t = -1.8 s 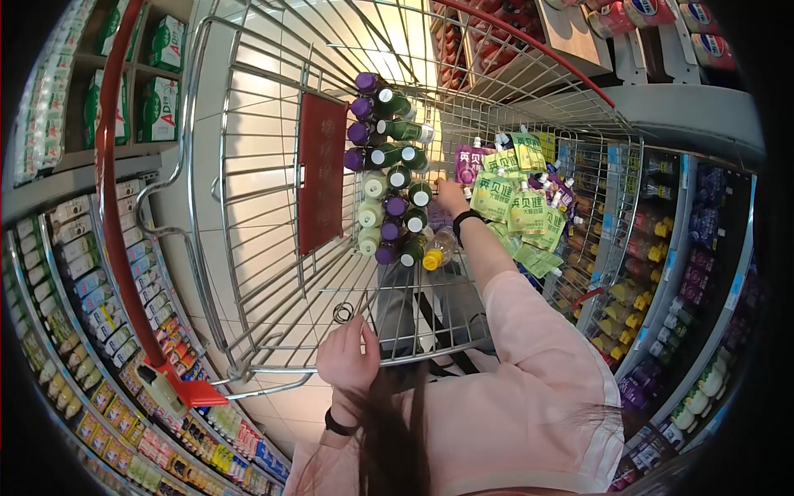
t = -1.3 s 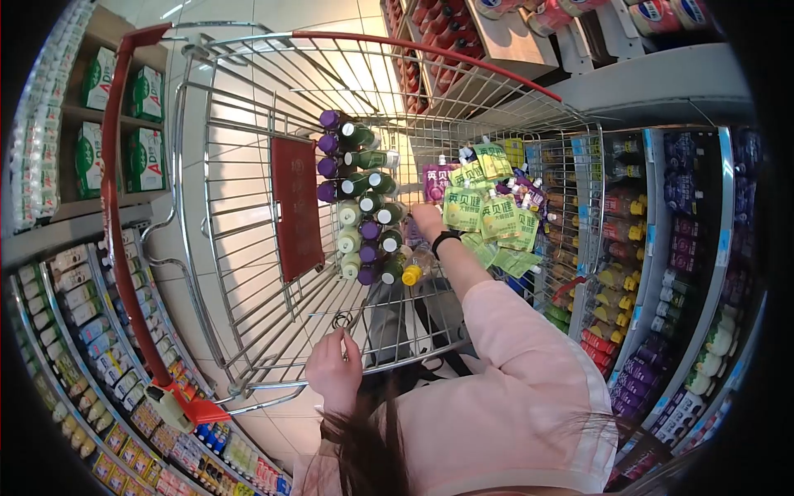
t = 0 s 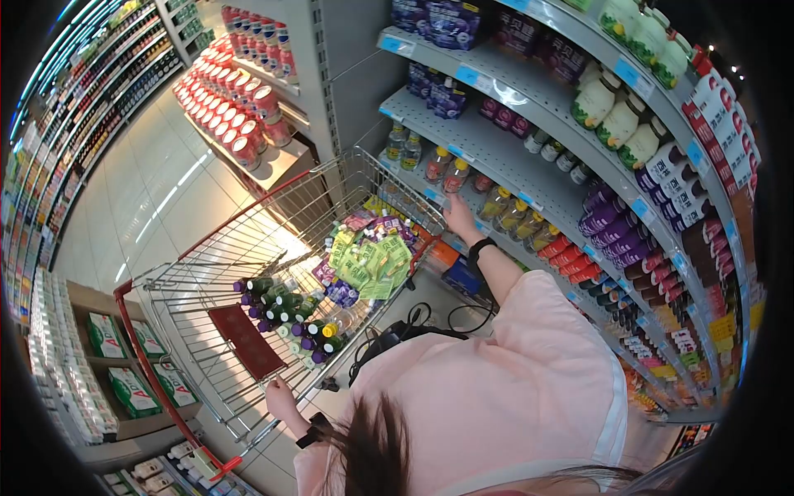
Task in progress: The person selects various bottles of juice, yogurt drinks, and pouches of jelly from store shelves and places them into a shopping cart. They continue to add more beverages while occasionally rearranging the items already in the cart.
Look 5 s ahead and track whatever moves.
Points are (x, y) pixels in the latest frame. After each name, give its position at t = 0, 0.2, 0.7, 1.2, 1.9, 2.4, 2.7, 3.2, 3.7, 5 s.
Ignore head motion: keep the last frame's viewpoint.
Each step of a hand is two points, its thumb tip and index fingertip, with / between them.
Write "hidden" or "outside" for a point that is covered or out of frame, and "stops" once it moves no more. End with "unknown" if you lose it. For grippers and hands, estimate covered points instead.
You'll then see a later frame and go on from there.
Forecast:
pink drink bottle with yellow cap: (455, 176) (455, 176) (456, 177) (454, 175) (458, 185) (460, 198) (410, 216) (352, 297) (353, 319) (354, 321)
right hand: (446, 209)/(447, 195) (468, 197)/(471, 178) (456, 182)/(466, 159) (453, 171)/(461, 152) (458, 194)/(455, 181) (469, 201)/(473, 186) (423, 215)/(425, 194) (353, 295)/(342, 287) (352, 322)/(345, 318) (438, 186)/(444, 163)

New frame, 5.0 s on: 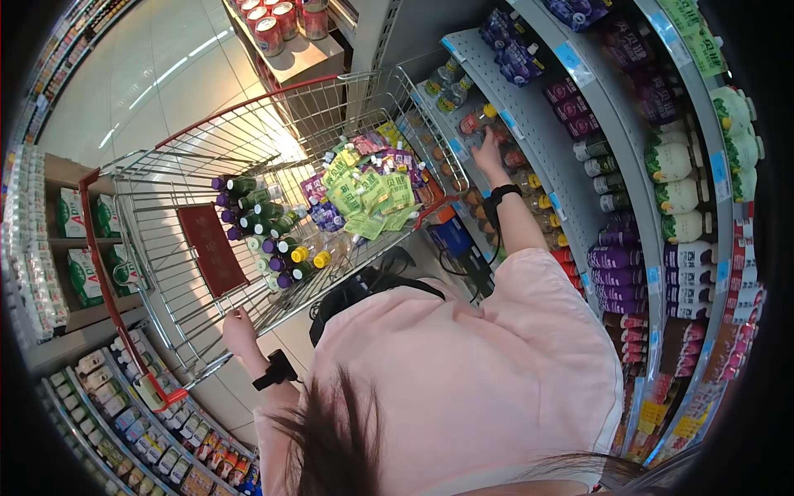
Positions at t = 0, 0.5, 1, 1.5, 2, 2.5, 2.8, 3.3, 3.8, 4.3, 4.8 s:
pink drink bottle with yellow cap: (475, 120) (474, 121) (467, 124) (356, 175) (294, 230) (301, 231) stops
yellow drink bottle with yellow cap: hidden hidden hidden hidden hidden hidden (531, 208) (531, 208) (531, 207) (526, 206) (507, 227)
right hand: (473, 146)/(488, 125) (478, 114)/(492, 104) (475, 126)/(478, 113) (366, 179)/(358, 161) (292, 237)/(282, 234) (304, 247)/(297, 246) (349, 215)/(346, 207) (517, 229)/(527, 213) (534, 203)/(548, 190) (534, 205)/(541, 192) (515, 229)/(519, 218)

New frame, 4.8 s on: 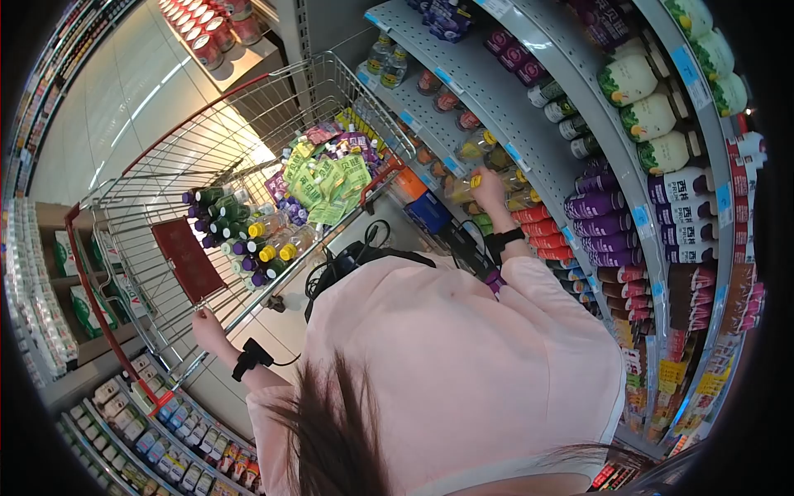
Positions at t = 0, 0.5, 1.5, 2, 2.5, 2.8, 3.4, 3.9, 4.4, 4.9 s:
yellow drink bottle with yellow cap: (466, 188) (367, 170) (249, 202) (243, 194) stops
yellow drink bottle with yellow cap: (476, 145) (476, 145) (476, 145) (476, 145) (476, 145) (476, 145) (474, 147) (439, 136) (276, 139) (221, 171)
right hand: (474, 189)/(476, 176) (374, 176)/(373, 151) (243, 198)/(238, 194) (255, 203)/(248, 198) (409, 155)/(411, 142) (484, 158)/(497, 141) (479, 141)/(493, 130) (449, 147)/(457, 132) (282, 137)/(278, 119) (220, 170)/(215, 159)

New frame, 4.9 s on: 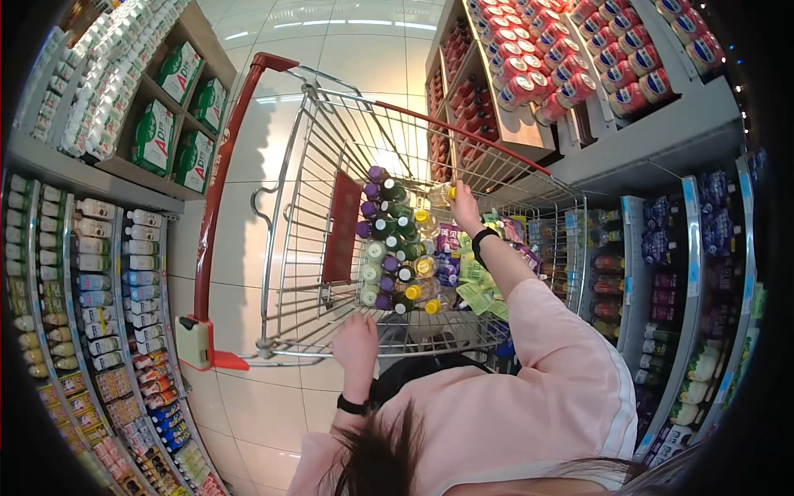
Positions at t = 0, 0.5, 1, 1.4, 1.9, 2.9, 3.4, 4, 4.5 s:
yellow drink bottle with yellow cap: (443, 196) (426, 198) (422, 190) stops
yellow drink bottle with yellow cap: (606, 372) (606, 372) (606, 372) (606, 372) (602, 373) (599, 363) (572, 267) (446, 204) (444, 202)
left hand: (369, 319)/(361, 325) (368, 316)/(361, 320) (368, 316)/(359, 320) (362, 318)/(350, 317) (360, 319)/(344, 316) (364, 317)/(351, 317) (368, 318)/(358, 321) stops
right hand: (450, 199)/(454, 186) (425, 200)/(429, 184) (497, 249)/(495, 242) (591, 321)/(596, 312) (597, 374)/(606, 372) (602, 364)/(613, 361) (584, 273)/(595, 259) (451, 206)/(457, 193) (444, 224)/(446, 203)

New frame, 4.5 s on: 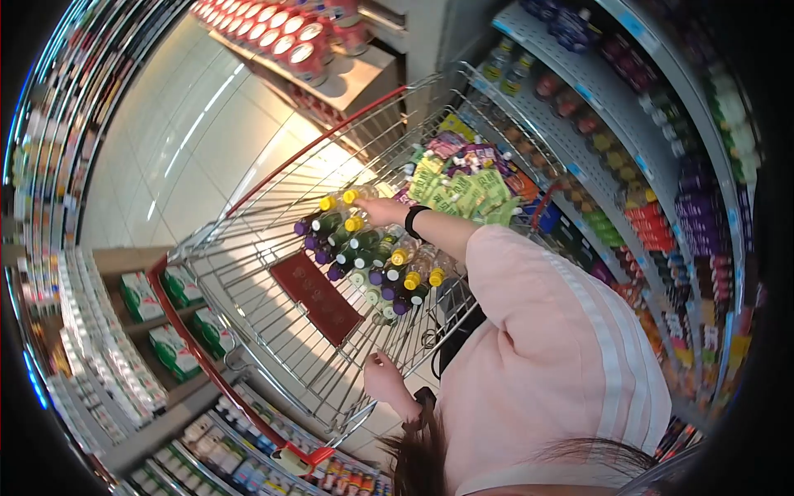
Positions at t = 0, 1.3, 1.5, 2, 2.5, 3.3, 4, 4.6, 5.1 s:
pink drink bottle with yellow cap: (406, 252) (406, 252) (406, 252) (406, 252) (406, 252) (406, 252) (404, 252) (432, 269) (432, 269)
yellow drink bottle with yellow cap: hidden (617, 200) (617, 198) (616, 192) (591, 171) (394, 218) (392, 244) stops
left hand: (379, 352)/(378, 357) (375, 357)/(372, 362) (375, 359)/(373, 366) (371, 357)/(362, 361) (377, 353)/(371, 359) (375, 354)/(373, 358) (380, 353)/(377, 354) (390, 352)/(381, 357) (393, 361)/(386, 361)
right hand: (371, 221)/(357, 203) (641, 190)/(648, 184) (644, 188)/(649, 182) (634, 200)/(636, 189) (631, 188)/(634, 170) (395, 232)/(389, 228) (398, 273)/(397, 265) (488, 264)/(494, 266) (514, 285)/(505, 269)

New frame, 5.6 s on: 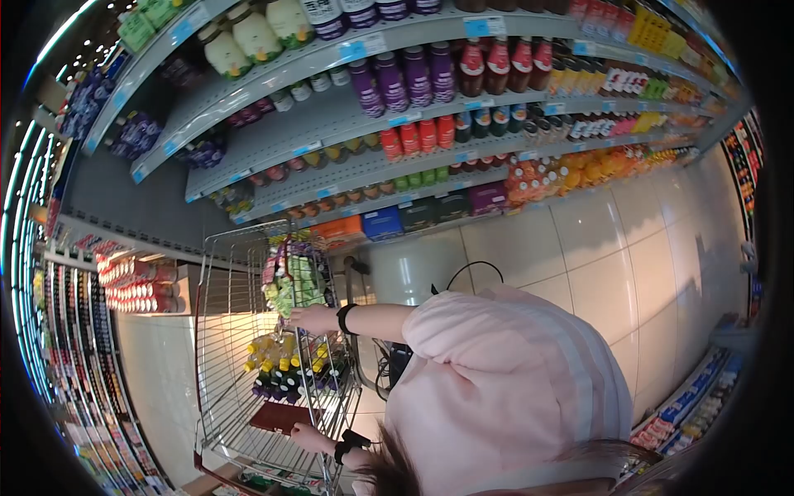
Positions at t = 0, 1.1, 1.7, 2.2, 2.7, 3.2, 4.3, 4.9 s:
wire shopping cart with red handle: (279, 360) (283, 342) (297, 367) (304, 367) (307, 365) (307, 366) (317, 364) (320, 364)
left hand: (296, 426)/(301, 429) (312, 391)/(316, 397) (320, 424)/(327, 429) (345, 419)/(347, 424) (348, 411)/(353, 416) (341, 415)/(348, 419) (359, 416)/(361, 420) (359, 417)/(359, 421)
right hand: (312, 328)/(295, 324) (316, 323)/(306, 316) (337, 327)/(319, 317) (354, 309)/(330, 309) (348, 309)/(334, 307) (346, 315)/(340, 310) (366, 313)/(354, 314) (368, 310)/(351, 312)

